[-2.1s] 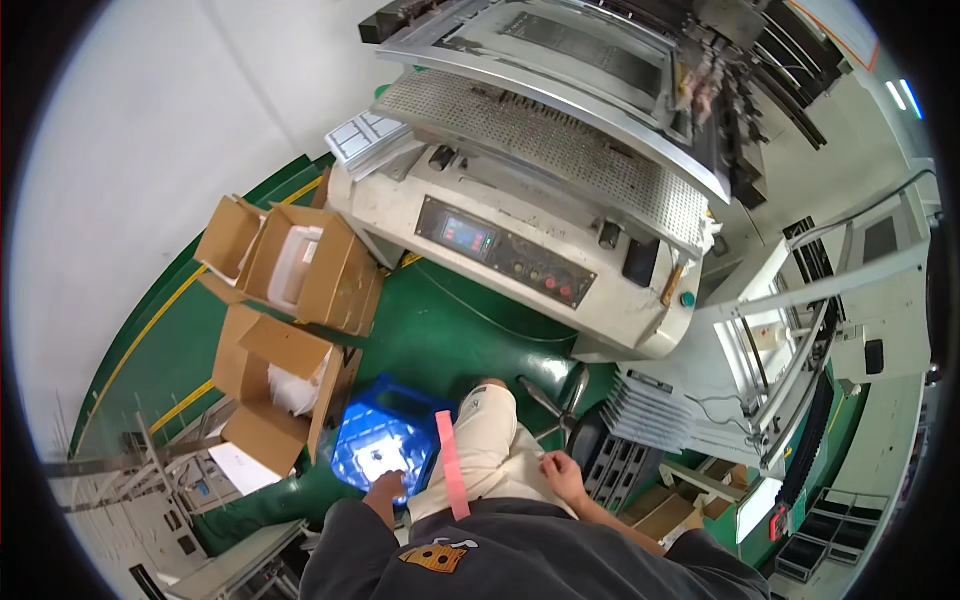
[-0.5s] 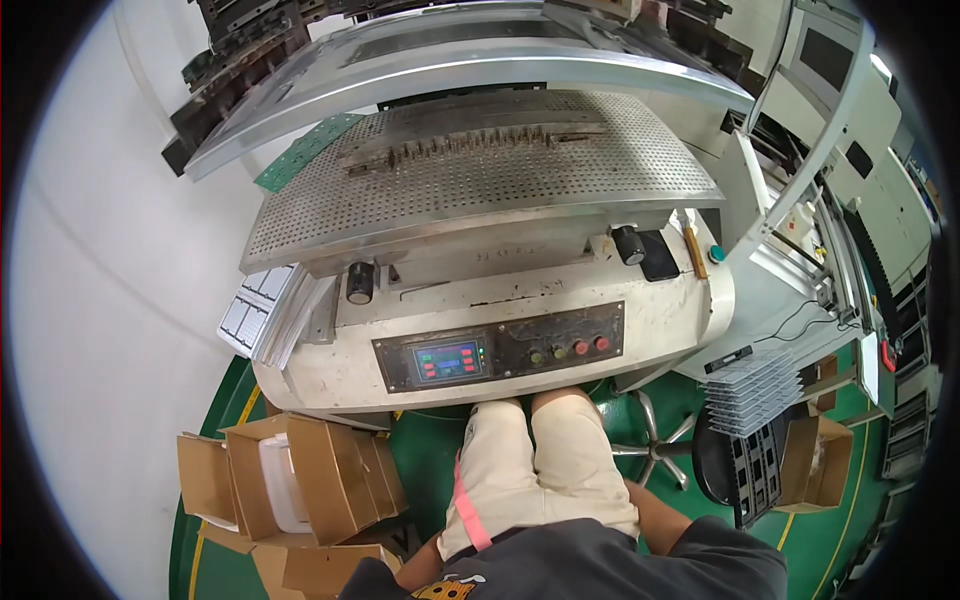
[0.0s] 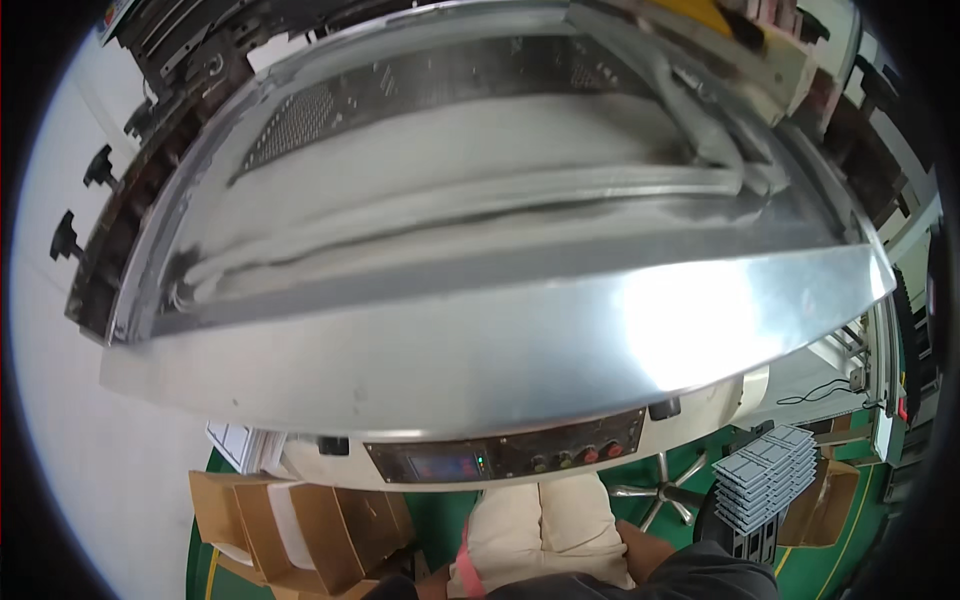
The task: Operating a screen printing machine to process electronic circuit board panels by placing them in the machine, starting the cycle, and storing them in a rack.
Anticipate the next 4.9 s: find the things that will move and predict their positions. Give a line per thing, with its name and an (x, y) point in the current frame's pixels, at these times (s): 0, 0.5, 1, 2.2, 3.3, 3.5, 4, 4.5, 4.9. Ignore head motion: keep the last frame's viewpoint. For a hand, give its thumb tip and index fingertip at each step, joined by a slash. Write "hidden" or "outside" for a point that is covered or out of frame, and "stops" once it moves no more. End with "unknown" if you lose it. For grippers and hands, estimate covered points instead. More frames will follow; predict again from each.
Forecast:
white circuit board panel: (230, 441) (230, 441) (229, 428) (328, 548) (481, 542) (487, 534) (479, 539) (512, 537) (562, 547)
thin white paper sheet: hidden hidden hidden hidden (411, 560) (319, 582) outside hidden hidden
left hand: (471, 471)/(486, 478) (436, 510)/(439, 509) (259, 444)/(237, 425) (387, 576)/(388, 579) (359, 569)/(365, 573) outside outside (494, 585)/(507, 571) (444, 542)/(454, 544)
right hand: (610, 459)/(603, 459) (629, 485)/(625, 484) (579, 492)/(577, 487) (363, 515)/(349, 499) (513, 535)/(502, 516) (524, 523)/(513, 505) (522, 518)/(512, 502) (545, 525)/(541, 500) (699, 514)/(705, 474)

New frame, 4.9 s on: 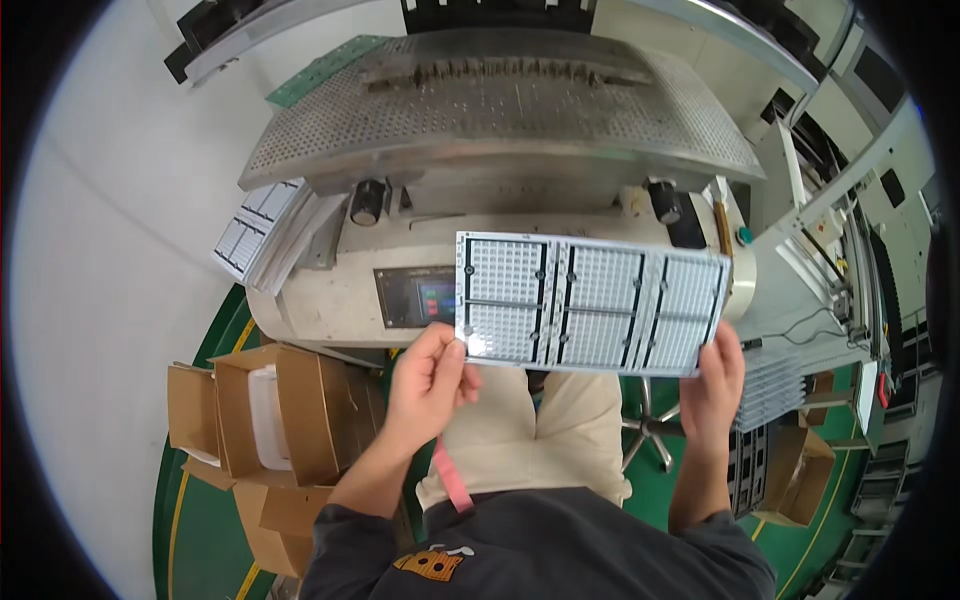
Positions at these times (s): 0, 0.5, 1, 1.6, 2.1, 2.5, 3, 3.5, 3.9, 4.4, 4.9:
white circuit board panel: (591, 304) (489, 23) (484, 42) (495, 44) (510, 54) (510, 54) (510, 54) hidden hidden hidden hidden
left hand: (455, 343)/(464, 352) (401, 57)/(395, 61) (411, 71)/(404, 71) (411, 72)/(399, 75) (386, 88)/(375, 81) (398, 319)/(389, 317) (424, 312)/(413, 319) stops
right hand: (709, 336)/(708, 300) (598, 52)/(611, 40) (579, 58)/(596, 50) (583, 63)/(593, 49) (608, 66)/(623, 50) (544, 332)/(536, 305) (497, 333)/(479, 304) (561, 376)/(555, 365) (560, 377)/(557, 373) stops

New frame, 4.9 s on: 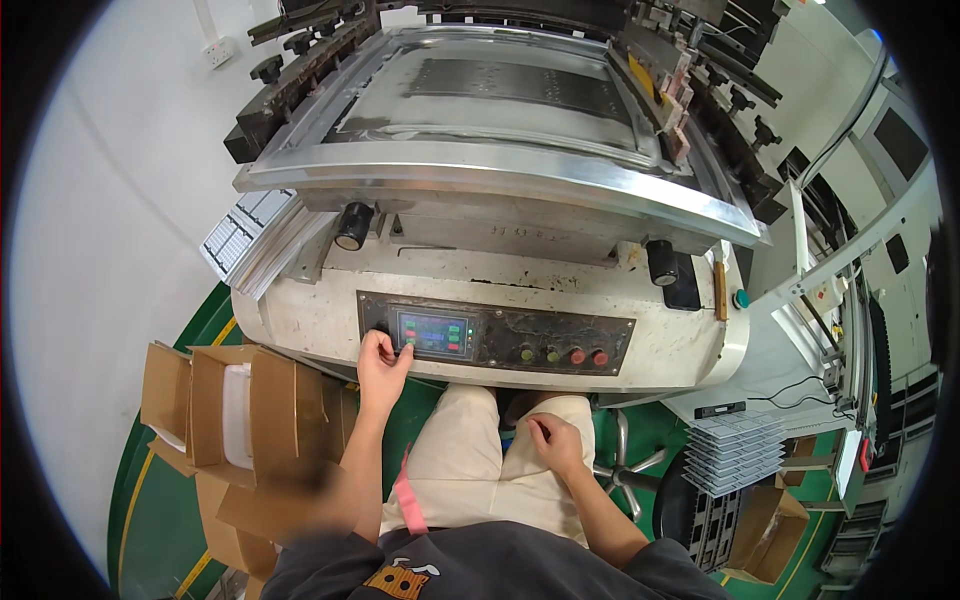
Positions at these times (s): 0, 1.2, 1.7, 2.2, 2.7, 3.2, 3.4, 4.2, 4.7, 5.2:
right hand: (532, 423)/(531, 420) (531, 423)/(530, 418) (531, 423)/(530, 419) (531, 423)/(531, 419) (532, 422)/(531, 419) (532, 422)/(532, 418) (532, 422)/(532, 417) (534, 420)/(532, 416) (505, 425)/(503, 414) (470, 379)/(462, 340)

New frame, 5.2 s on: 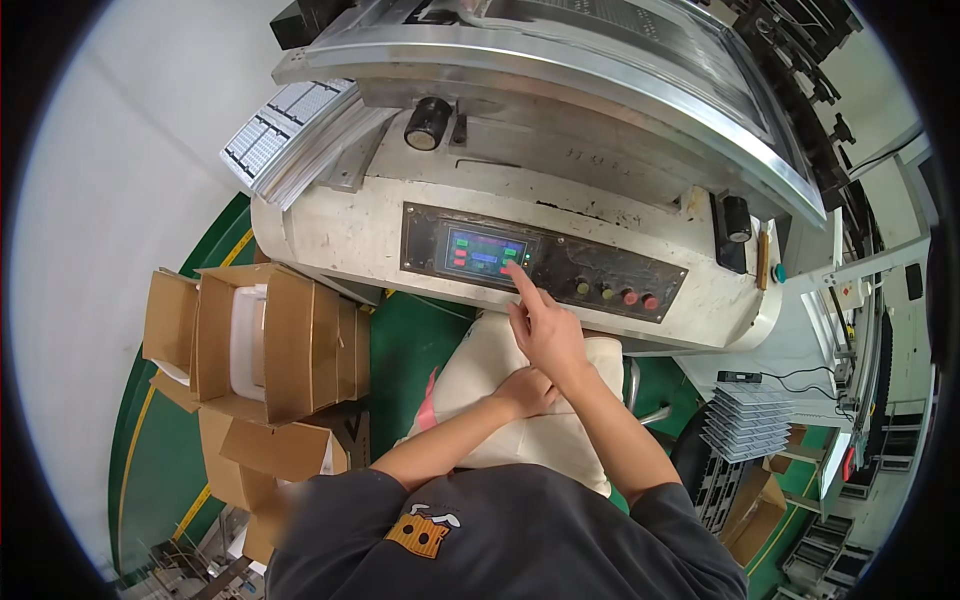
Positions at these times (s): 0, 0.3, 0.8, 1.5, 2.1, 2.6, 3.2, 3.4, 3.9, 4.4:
white circuit board panel: hidden hidden hidden hidden (611, 22) (598, 7) (585, 314) (579, 331) (618, 348) (745, 439)
left hand: (560, 387)/(560, 380) (559, 388)/(557, 381) (560, 387)/(557, 380) (346, 549)/outside (563, 455)/(557, 454) (535, 421)/(544, 402) (555, 414)/(574, 360) (532, 428)/(552, 380) (548, 429)/(562, 375) (660, 493)/(683, 472)
right hand: (516, 310)/(513, 268) (522, 308)/(513, 271) (545, 355)/(540, 328) (649, 329)/(641, 315) (678, 83)/(688, 42) (634, 54)/outside (636, 388)/(615, 277) (626, 413)/(618, 321) (638, 474)/(639, 450) (745, 488)/(730, 481)

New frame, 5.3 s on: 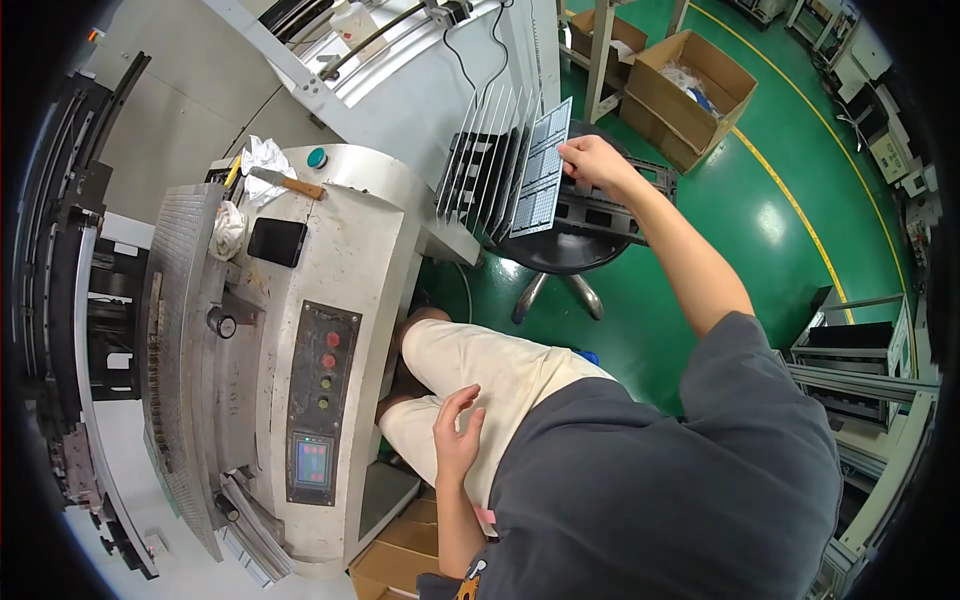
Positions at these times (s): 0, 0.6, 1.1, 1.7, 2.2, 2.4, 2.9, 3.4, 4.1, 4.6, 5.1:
white circuit board panel: (542, 169) (498, 158) hidden hidden hidden hidden hidden hidden hidden hidden hidden
white circuit board panel: (247, 561) (247, 561) (247, 561) (253, 564) (288, 564) (303, 564) (351, 507) (364, 495) (379, 496) (418, 497) (417, 466)
thin white paper sheet: hidden hidden hidden hidden hidden hidden hidden hidden (378, 546) (455, 567) (568, 553)
left hand: (482, 408)/(477, 388) (462, 414)/(455, 397) (303, 565)/(295, 566) (287, 577)/(274, 578) (343, 588)/(332, 588) (355, 585)/(341, 588) (355, 546)/(363, 538) (349, 556)/(362, 545) (361, 552)/(375, 546) outside/(481, 598) (606, 567)/(615, 563)
right hand: (555, 146)/(565, 166) (498, 188)/(489, 180) (436, 435)/(431, 433) (443, 419)/(438, 415) (306, 560)/(309, 564) (305, 566)/(300, 563) (371, 512)/(359, 505) (370, 497)/(366, 489) (377, 491)/(370, 488) (406, 489)/(406, 493) (400, 460)/(401, 461)

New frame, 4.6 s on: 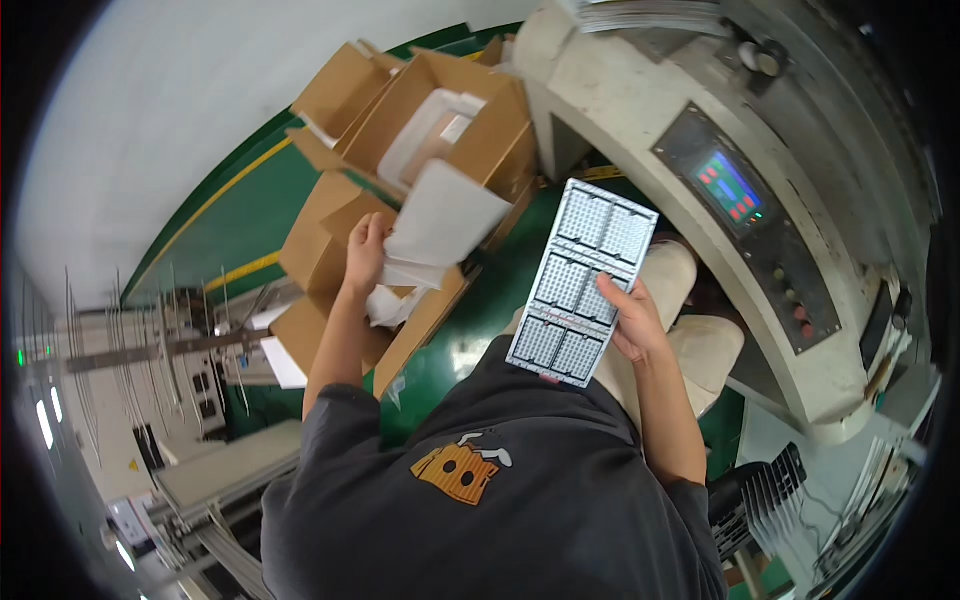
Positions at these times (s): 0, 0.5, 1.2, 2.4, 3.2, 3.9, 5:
white circuit board panel: (583, 282) (616, 292) (629, 310) (802, 288) hidden hidden hidden
thin white paper sheet: (441, 222) (393, 292) (367, 292) hidden hidden hidden hidden
left hand: (377, 217)/(384, 238) (360, 327)/(361, 333) (386, 309)/(380, 300) (669, 273)/(691, 269) unknown
right hand: (603, 279)/(592, 259) (640, 288)/(632, 272) (655, 307)/(646, 291) (845, 402)/(853, 363) unknown

